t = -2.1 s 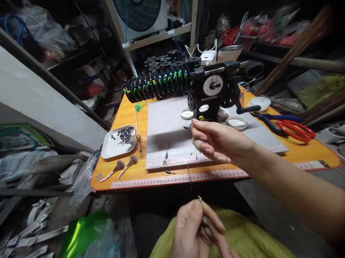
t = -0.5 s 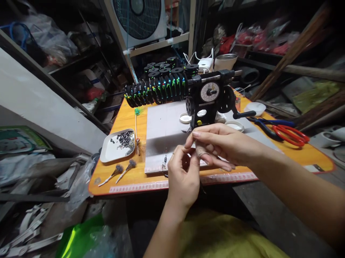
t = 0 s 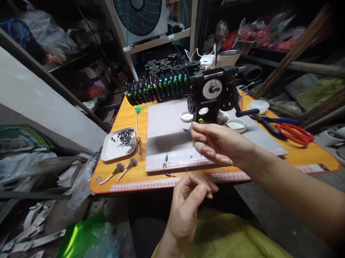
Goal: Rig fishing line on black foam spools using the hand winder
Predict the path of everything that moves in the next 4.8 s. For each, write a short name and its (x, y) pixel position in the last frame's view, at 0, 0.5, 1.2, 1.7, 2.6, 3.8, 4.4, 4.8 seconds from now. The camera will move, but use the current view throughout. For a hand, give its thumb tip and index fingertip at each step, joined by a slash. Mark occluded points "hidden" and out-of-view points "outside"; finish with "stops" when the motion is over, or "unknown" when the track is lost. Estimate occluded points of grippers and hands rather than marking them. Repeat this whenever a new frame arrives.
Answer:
fishing line rig with beads: (201, 183) (199, 184) (192, 184) (176, 188) (163, 181) stops
fishing line rig with beads: hidden hidden hidden hidden (209, 148) (206, 158) (199, 148) (203, 161)
left hand: (205, 183)/(209, 196) (204, 186)/(207, 195) (191, 174)/(199, 181) (177, 193)/(160, 171) (217, 152)/(223, 157) (213, 208)/(239, 220) (199, 148)/(211, 156) (206, 166)/(221, 185)
right hand: (192, 123)/(203, 140) (193, 123)/(203, 140) (194, 120)/(185, 126) (184, 116)/(186, 125) (216, 121)/(220, 143) (202, 133)/(208, 150) (202, 137)/(187, 144) (198, 123)/(212, 141)

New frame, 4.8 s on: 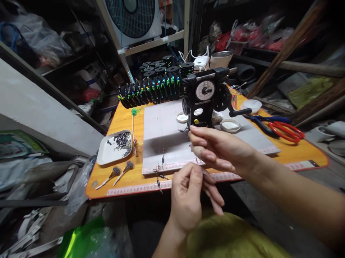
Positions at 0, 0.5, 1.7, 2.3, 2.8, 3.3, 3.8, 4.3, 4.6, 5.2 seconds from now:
fishing line rig with beads: (197, 162) (201, 190) (203, 202) (198, 190) (196, 146) (208, 199) (212, 207) (185, 194) (180, 183) (180, 183)
left hand: (200, 167)/(215, 186) (198, 192)/(219, 215) (195, 207)/(220, 232) (198, 196)/(203, 192) (200, 149)/(201, 153) (209, 187)/(212, 197) (206, 193)/(216, 206) (191, 199)/(180, 176) (187, 206)/(170, 182) (186, 172)/(180, 151)
right hand: (191, 124)/(205, 142) (190, 124)/(202, 140) (193, 123)/(203, 140) (193, 125)/(195, 139) (195, 130)/(193, 142) (192, 125)/(202, 138) (192, 126)/(198, 140) (190, 121)/(183, 108) (176, 117)/(174, 114) (201, 111)/(206, 134)

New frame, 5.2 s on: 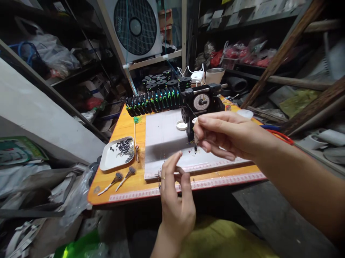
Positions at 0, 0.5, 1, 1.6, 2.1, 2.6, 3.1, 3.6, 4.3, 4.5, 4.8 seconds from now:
fishing line rig with beads: (195, 147) (200, 161) (199, 164) (201, 156) (199, 148) (198, 177) (203, 194) (201, 193) (197, 185) (201, 177) (200, 149)
left hand: (187, 174)/(181, 155) (200, 176)/(219, 197) (200, 194)/(226, 216) (201, 182)/(208, 169) (196, 154)/(205, 167) (195, 184)/(213, 203) (195, 199)/(215, 220) (195, 206)/(217, 227) (197, 194)/(197, 187) (195, 178)/(191, 167) (198, 152)/(199, 156)
right hand: (197, 121)/(202, 139) (194, 139)/(202, 155) (195, 140)/(202, 155) (195, 142)/(190, 155) (195, 133)/(184, 147) (187, 131)/(199, 145) (189, 131)/(199, 145) (191, 131)/(201, 145) (191, 134)/(193, 146) (192, 139)/(187, 149) (194, 137)/(193, 149)

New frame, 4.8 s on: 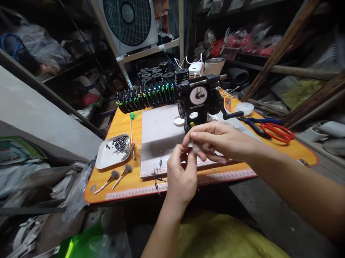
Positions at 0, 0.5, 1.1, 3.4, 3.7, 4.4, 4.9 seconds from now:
fishing line rig with beads: (192, 149) (204, 195) (207, 199) (194, 185) (194, 185) hidden hidden
left hand: (193, 150)/(195, 154) (201, 184)/(206, 196) (200, 189)/(209, 202) unknown
right hand: (189, 134)/(188, 147) (187, 129)/(195, 142) (187, 132)/(190, 146) (157, 78)/(161, 88) (146, 87)/(148, 88) (144, 79)/(150, 83) (142, 76)/(158, 87)

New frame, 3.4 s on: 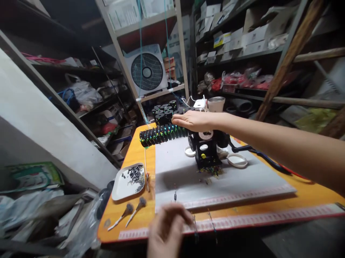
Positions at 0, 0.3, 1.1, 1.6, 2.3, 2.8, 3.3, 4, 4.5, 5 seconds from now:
row of black foam spools: (164, 134) (164, 133) (162, 132) (164, 130) (161, 133) (156, 132) (162, 133) (168, 132) (169, 131) (164, 131)
right hand: (172, 123)/(174, 127) (164, 130)/(165, 128) (163, 124)/(165, 123) (160, 120)/(171, 125) (166, 134)/(164, 130) (166, 138)/(165, 140) (174, 123)/(182, 131) (171, 118)/(171, 118) (215, 180)/(213, 184) (204, 178)/(203, 182)

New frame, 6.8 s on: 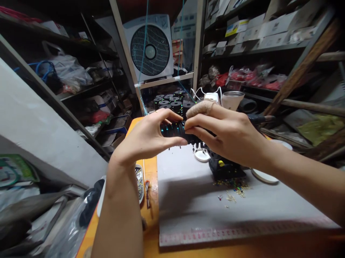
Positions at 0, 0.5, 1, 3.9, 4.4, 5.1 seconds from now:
row of black foam spools: (174, 130) (185, 131) (186, 131) hidden hidden (187, 131)
right hand: (192, 127)/(186, 134) (217, 165)/(201, 163) (224, 197)/(216, 198) (246, 195)/(241, 197) (262, 202)/(254, 201) (224, 119)/(221, 116)

